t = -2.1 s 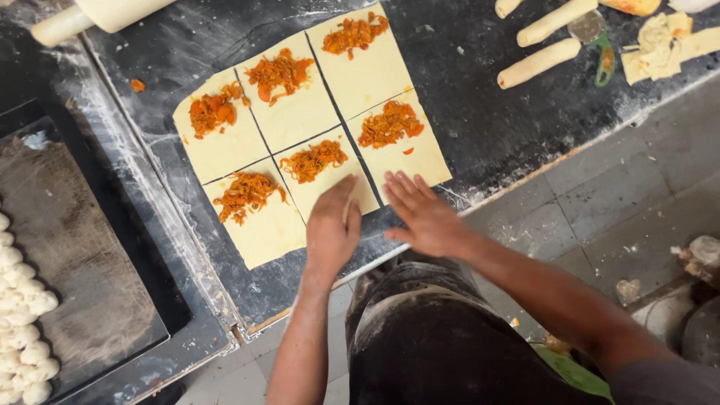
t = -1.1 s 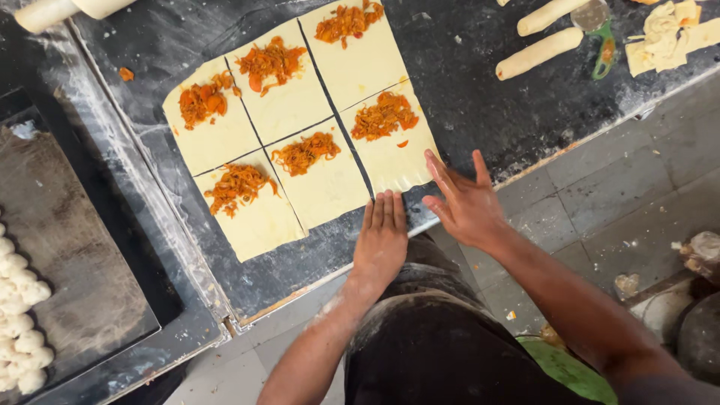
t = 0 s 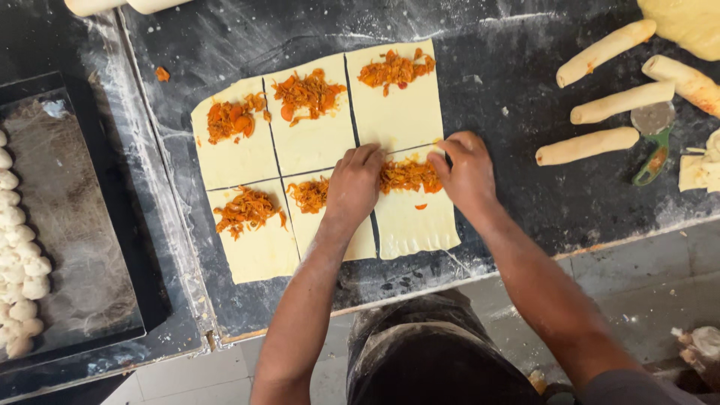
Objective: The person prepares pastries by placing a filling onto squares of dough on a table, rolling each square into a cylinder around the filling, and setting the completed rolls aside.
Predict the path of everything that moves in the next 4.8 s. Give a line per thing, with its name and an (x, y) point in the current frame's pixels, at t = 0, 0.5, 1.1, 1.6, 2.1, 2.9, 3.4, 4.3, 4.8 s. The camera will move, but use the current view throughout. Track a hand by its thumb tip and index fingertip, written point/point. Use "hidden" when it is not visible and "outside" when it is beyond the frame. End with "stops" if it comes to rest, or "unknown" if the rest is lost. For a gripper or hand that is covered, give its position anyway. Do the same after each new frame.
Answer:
dough square with orange filling: (414, 202) (416, 204) (411, 211) (417, 208) (417, 208) (418, 225) stops
left hand: (375, 169)/(382, 153) (387, 163)/(394, 148) (398, 215)/(404, 203) (393, 222)/(397, 205) (378, 201)/(387, 187) (395, 213)/(404, 188) (400, 212)/(411, 190) (398, 221)/(406, 197) (389, 228)/(399, 210)
right hand: (433, 155)/(439, 145) (429, 162)/(427, 151) (422, 210)/(416, 204) (407, 232)/(410, 207) (378, 258)/(386, 219) (420, 213)/(415, 189) (425, 210)/(421, 195) (414, 217)/(413, 198) (428, 224)/(424, 208)

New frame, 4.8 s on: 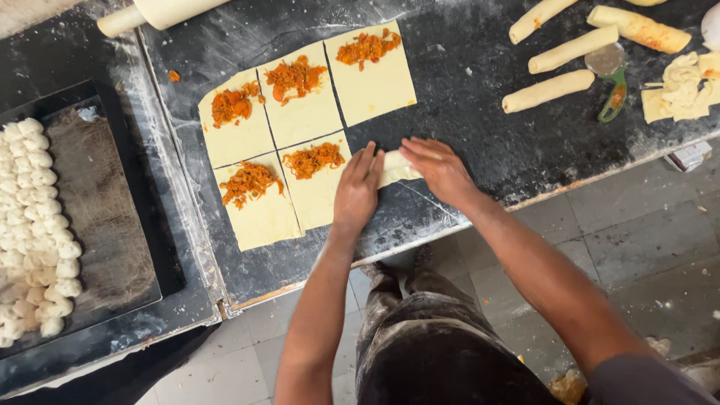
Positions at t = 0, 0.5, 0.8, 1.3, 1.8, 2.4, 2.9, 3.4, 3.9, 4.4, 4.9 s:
dough square with orange filling: (396, 165) (395, 166) (397, 160) (401, 181) (408, 185) (521, 144) (552, 109) (558, 112) stops
left hand: (375, 174)/(381, 152) (380, 175)/(384, 155) (380, 177)/(389, 156) (385, 191)/(400, 168) (388, 199)/(401, 175) (509, 147)/(505, 138) (535, 126)/(523, 110) (491, 146)/(476, 136) (480, 162)/(471, 152) (417, 176)/(416, 165) (379, 179)/(380, 168)
right hand: (410, 169)/(404, 152) (407, 167)/(397, 153) (411, 166)/(405, 154) (411, 184)/(406, 169) (419, 193)/(414, 173) (535, 149)/(528, 137) (562, 115)/(560, 100) outside outside (424, 85)/(418, 68) (386, 130)/(387, 97)

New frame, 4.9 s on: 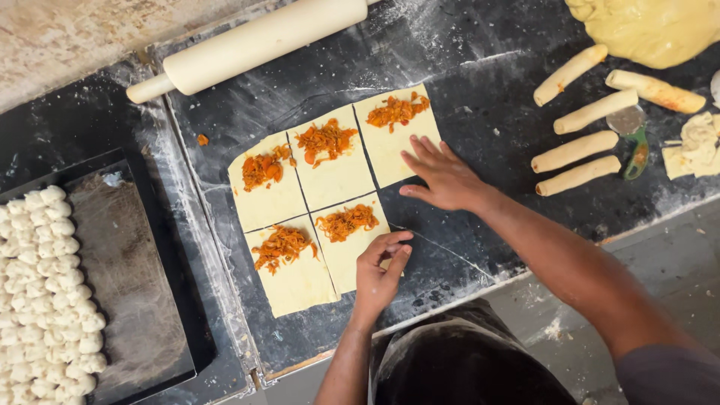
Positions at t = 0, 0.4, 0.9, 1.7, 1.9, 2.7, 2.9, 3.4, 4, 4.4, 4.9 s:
dough square with orange filling: (398, 135) (399, 139) (416, 148) (461, 230) (461, 230) (461, 230) (461, 230) (461, 230) (451, 216) (452, 219) (463, 231)
left hand: (408, 250)/(408, 237) (414, 241)/(412, 229) (415, 196)/(416, 182) (441, 305)/(428, 289) (446, 307)/(435, 289) (469, 295)/(443, 257) (459, 296)/(443, 259) (444, 239)/(430, 223) (409, 184)/(397, 185) (418, 184)/(412, 182) (446, 217)/(448, 211)
right hand: (407, 188)/(408, 153) (414, 182)/(411, 175) (436, 189)/(431, 184) (438, 305)/(433, 254) (444, 300)/(434, 260) (478, 272)/(477, 234) (468, 277)/(459, 249) (424, 211)/(418, 188) (456, 194)/(436, 182) (451, 173)/(432, 162) (468, 212)/(459, 208)

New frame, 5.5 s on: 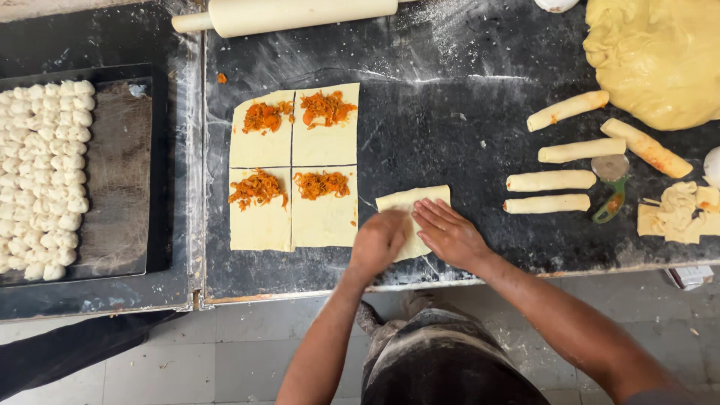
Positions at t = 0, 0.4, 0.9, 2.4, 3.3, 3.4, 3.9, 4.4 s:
dough square with orange filling: (413, 220) (413, 220) (412, 223) (424, 231) (418, 232) (420, 240) (424, 242) (427, 248)
left hand: (401, 229)/(404, 214) (370, 197)/(375, 182) (400, 207)/(400, 186) (412, 229)/(412, 209) (402, 228)/(406, 209) (408, 237)/(411, 220) (415, 243)/(417, 225) (417, 249)/(421, 232)
right hand: (419, 233)/(416, 213) (389, 244)/(388, 215) (421, 228)/(415, 212) (425, 229)/(421, 214) (418, 230)/(416, 212) (422, 239)/(420, 220) (427, 245)/(426, 224) (429, 247)/(426, 230)

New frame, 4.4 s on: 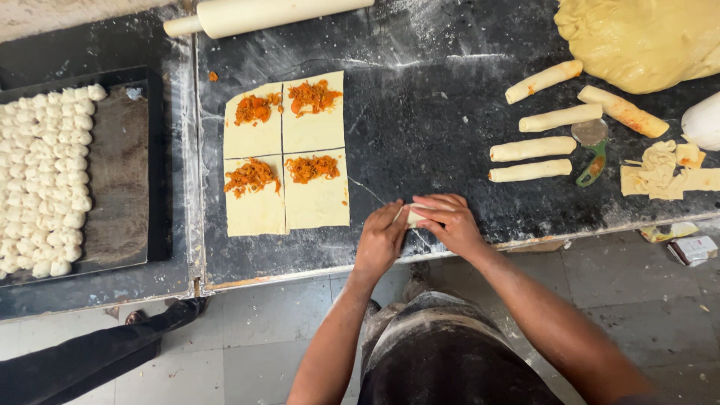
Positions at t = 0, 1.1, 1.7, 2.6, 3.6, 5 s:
dough square with orange filling: (413, 215) (419, 229) (434, 195) (472, 108) (454, 113) (454, 113)
left hand: (405, 220)/(407, 202) (409, 242)/(411, 215) (427, 201)/(427, 192) (430, 147)/(431, 120) (332, 183)/(330, 166) (277, 237)/(285, 218)
right hand: (417, 219)/(413, 202) (424, 240)/(419, 214) (440, 206)/(433, 193) (538, 98)/(540, 84) outside (295, 241)/(317, 201)

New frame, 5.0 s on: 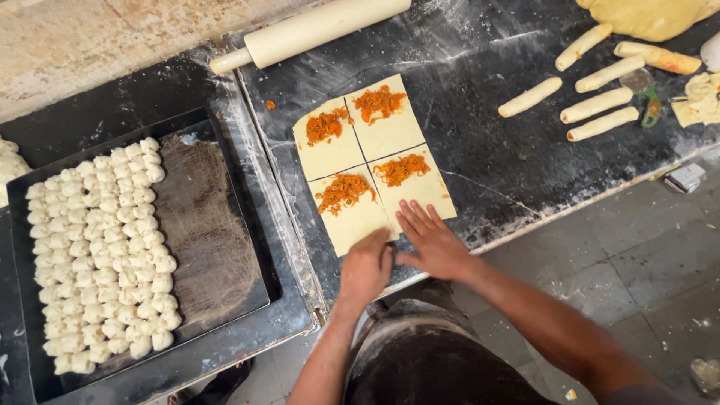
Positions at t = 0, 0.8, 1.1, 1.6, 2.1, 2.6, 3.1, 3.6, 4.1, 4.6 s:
dough square with orange filling: (412, 188) (412, 188) (412, 188) (412, 188) (412, 188) (408, 191) (410, 196) (411, 202) stops
left hand: (387, 250)/(386, 230) (393, 251)/(392, 227) (401, 256)/(394, 230) (408, 251)/(401, 233) (397, 191)/(387, 166) (395, 185)/(386, 164) (379, 170)/(385, 155) (401, 196)/(396, 184) (402, 219)/(404, 200) (383, 208)/(381, 190)
right hand: (399, 250)/(405, 206) (409, 241)/(411, 217) (428, 236)/(426, 213) (388, 192)/(386, 171) (404, 186)/(397, 169) (416, 159)/(420, 153) (417, 162)/(410, 159) (413, 186)/(407, 176) (419, 208)/(412, 195) (400, 226)/(397, 202)

